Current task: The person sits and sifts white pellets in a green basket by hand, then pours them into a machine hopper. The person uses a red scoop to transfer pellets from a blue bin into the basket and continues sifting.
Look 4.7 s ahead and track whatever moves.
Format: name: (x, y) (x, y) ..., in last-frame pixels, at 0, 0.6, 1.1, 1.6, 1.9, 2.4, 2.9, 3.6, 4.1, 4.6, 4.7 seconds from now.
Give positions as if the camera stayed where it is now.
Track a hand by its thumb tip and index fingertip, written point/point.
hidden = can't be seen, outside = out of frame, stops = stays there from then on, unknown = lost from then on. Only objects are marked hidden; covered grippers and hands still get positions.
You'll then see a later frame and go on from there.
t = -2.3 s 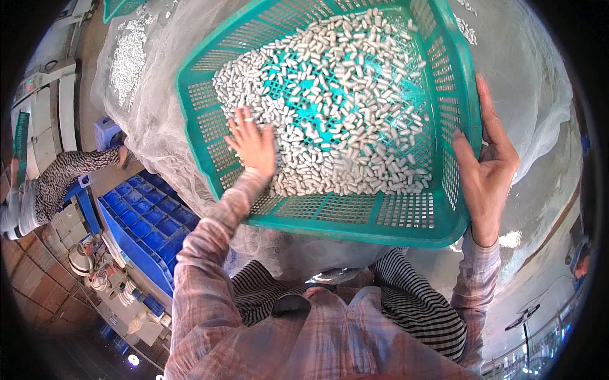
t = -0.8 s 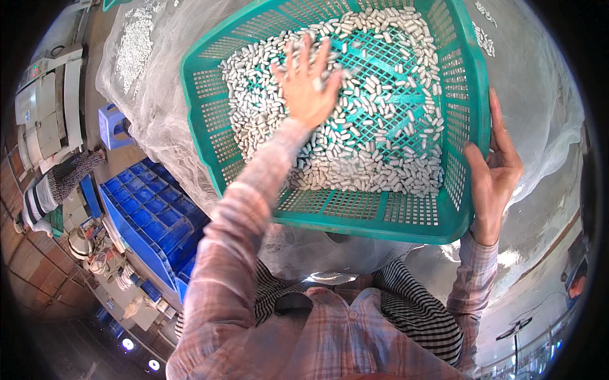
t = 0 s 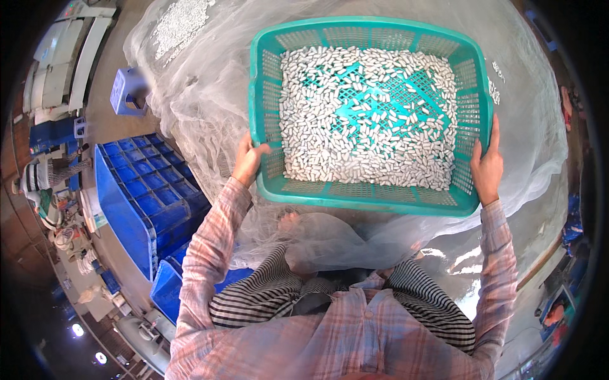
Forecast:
green plastic basket: (369, 114) (337, 129) (326, 124) (332, 126) (319, 118) (328, 122) (324, 126) (322, 127) (323, 122) (360, 122) (361, 120)
pile of white pellets: (364, 119) (382, 132) (360, 135) (360, 130) (355, 130) (377, 129) (378, 134) (371, 132) (359, 131) (377, 128) (380, 127)
left hand: (270, 156)/(266, 126) (253, 185)/(247, 132) (247, 183)/(229, 126) (255, 177)/(235, 119) (254, 186)/(231, 121) (252, 182)/(230, 122) (252, 177)/(232, 118) (251, 173)/(232, 114) (250, 164)/(233, 114) (251, 148)/(235, 107) (264, 144)/(254, 104)
right hand: (479, 142)/(497, 118) (409, 122)/(420, 97) (372, 194)/(356, 167) (288, 140)/(287, 107) (395, 150)/(393, 124) (308, 107)/(308, 89) (384, 100)/(396, 75) (354, 94)/(367, 65) (385, 152)/(367, 131) (468, 154)/(477, 151) (463, 151)/(472, 155)

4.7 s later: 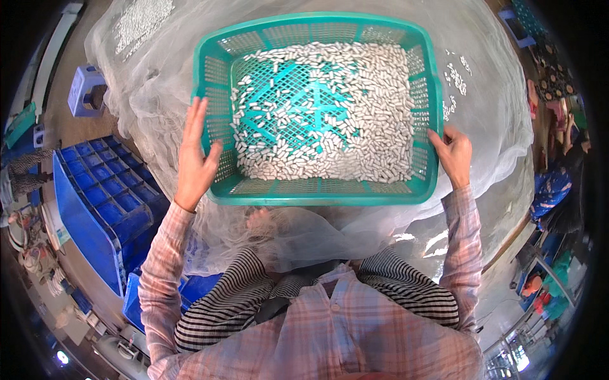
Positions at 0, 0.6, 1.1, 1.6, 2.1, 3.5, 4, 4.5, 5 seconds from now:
green plastic basket: (320, 108) (362, 105) (376, 91) (366, 96) (380, 94) (368, 106) (366, 108) (366, 107) (370, 102)
pile of white pellets: (341, 114) (337, 117) (354, 112) (343, 107) (349, 109) (347, 117) (347, 119) (347, 115) (349, 111)
left hand: (218, 141)/(205, 98) (324, 96)/(299, 73) (346, 161)/(363, 134) (423, 144)/(433, 109) (377, 88)/(371, 58) (334, 89)/(330, 58) (318, 144)/(331, 114) (435, 146)/(442, 127) (387, 83)/(377, 49)
right hand: (430, 133)/(439, 137) (454, 129)/(458, 116) (469, 122)/(478, 88) (464, 120)/(473, 86) (466, 118)/(474, 84) (480, 122)/(476, 102) (484, 123)/(482, 107) (482, 121)/(483, 105) (479, 116)/(478, 100)

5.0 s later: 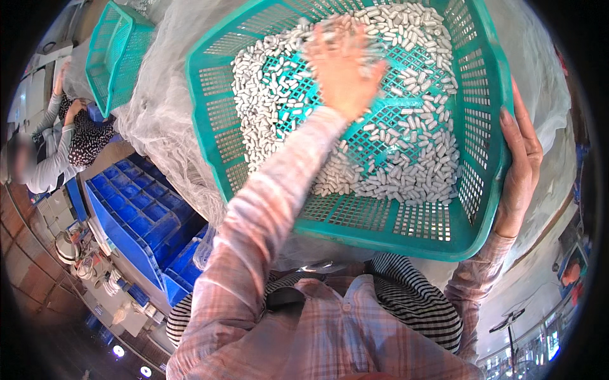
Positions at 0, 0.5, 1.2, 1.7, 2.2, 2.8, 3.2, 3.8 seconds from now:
green plastic basket: (350, 106) (353, 108) (356, 114) (357, 115) (350, 115) (352, 116) (345, 103) (288, 110)
pile of white pellets: (343, 108) (344, 111) (351, 114) (349, 115) (336, 119) (338, 119) (334, 110) (277, 121)
left hand: (384, 64)/(360, 24) (312, 103)/(300, 69) (310, 105)/(303, 76) (452, 120)/(458, 83) (374, 65)/(353, 30) (325, 84)/(308, 52) (308, 193)/(325, 153) (202, 229)/(174, 167)
right hand: (503, 112)/(502, 82) (504, 118)/(505, 88) (511, 125)/(514, 96) (504, 132)/(512, 97) (501, 111)/(500, 88) (504, 117)/(502, 92) (505, 120)/(509, 110) (427, 79)/(431, 50)

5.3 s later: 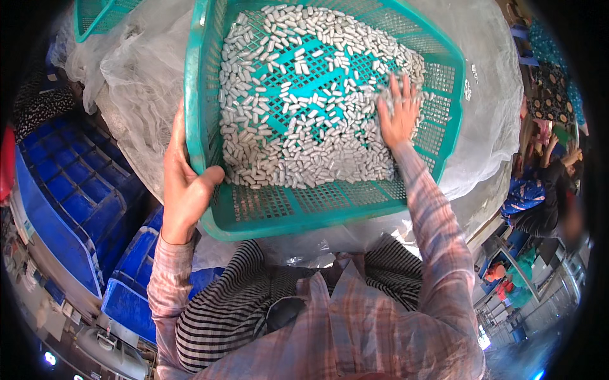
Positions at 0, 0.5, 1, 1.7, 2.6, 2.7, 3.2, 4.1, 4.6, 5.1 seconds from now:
green plastic basket: (319, 104) (322, 95) (329, 85) (332, 90) (365, 98) (370, 107) (384, 108) (396, 108) (378, 109) (381, 116)
pile of white pellets: (316, 112) (312, 96) (319, 89) (327, 95) (374, 109) (356, 110) (340, 99) (350, 104) (351, 105) (350, 110)
left hand: (217, 177)/(193, 98) (216, 170)/(188, 85) (219, 161)/(195, 77) (222, 143)/(205, 71) (260, 133)/(248, 91) (274, 152)/(261, 104) (402, 99)/(415, 73) (356, 166)/(380, 147) (412, 167)/(434, 142) (349, 43)/(341, 29)
right hand: (375, 101)/(391, 77) (315, 175)/(294, 149) (227, 98)/(235, 53) (245, 134)/(240, 105) (469, 159)/(481, 133) (469, 168)/(479, 145) (471, 154)/(489, 127) (475, 148)/(489, 129) stops

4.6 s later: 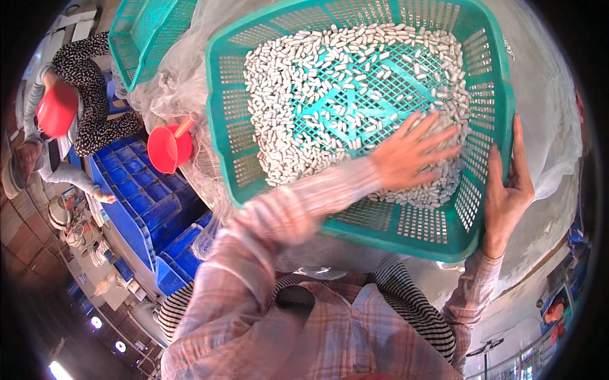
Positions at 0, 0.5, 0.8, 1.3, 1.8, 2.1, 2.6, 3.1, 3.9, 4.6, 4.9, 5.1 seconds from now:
green plastic basket: (360, 118) (362, 125) (383, 119) (355, 114) (348, 103) (311, 112) (357, 119) (358, 123) (367, 117) (374, 117) (374, 118) (359, 117)
pile of white pellets: (352, 116) (356, 120) (372, 115) (347, 110) (341, 108) (362, 117) (356, 122) (360, 122) (363, 117) (367, 112) (364, 113) (355, 116)
left hand: (434, 179)/(456, 146) (335, 51)/(322, 39) (421, 180)/(443, 156) (449, 127)/(449, 88) (236, 149)/(235, 128) (194, 154)/(201, 128) (269, 151)/(263, 107) (438, 152)/(451, 115) (385, 206)/(416, 189) (389, 208)/(422, 194) (334, 76)/(315, 46) (460, 130)/(460, 87)
right hand: (498, 148)/(514, 117) (497, 149)/(515, 117) (497, 158)/(520, 128) (489, 142)/(505, 109) (492, 126)/(507, 102) (514, 133)/(528, 110) (492, 157)/(501, 135) (485, 153)/(497, 131) (495, 156)/(506, 134) (493, 156)/(505, 133) (495, 153)/(508, 131) (492, 154)/(502, 135)

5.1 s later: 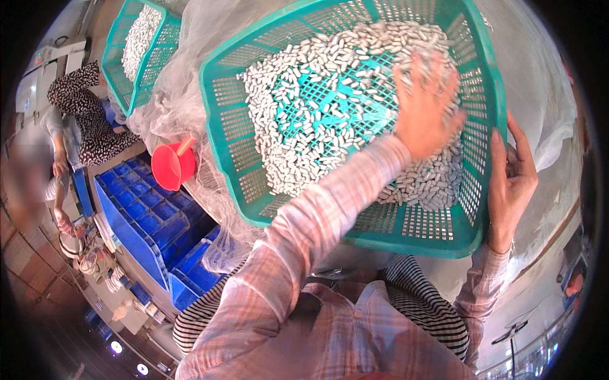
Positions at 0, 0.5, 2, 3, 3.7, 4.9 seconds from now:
green plastic basket: (356, 116) (365, 120) (360, 124) (392, 121) (362, 120) (351, 123)
pile of white pellets: (354, 116) (360, 122) (355, 124) (370, 126) (350, 129) (347, 131)
left hand: (461, 116)/(455, 72) (323, 69)/(292, 45) (378, 71)/(358, 40) (374, 202)/(399, 180) (387, 208)/(413, 200) (423, 129)/(426, 110)
right hand: (495, 136)/(502, 114) (495, 146)/(504, 124) (496, 136)/(502, 119) (502, 118)/(506, 95) (494, 129)/(498, 116) (488, 137)/(491, 126)

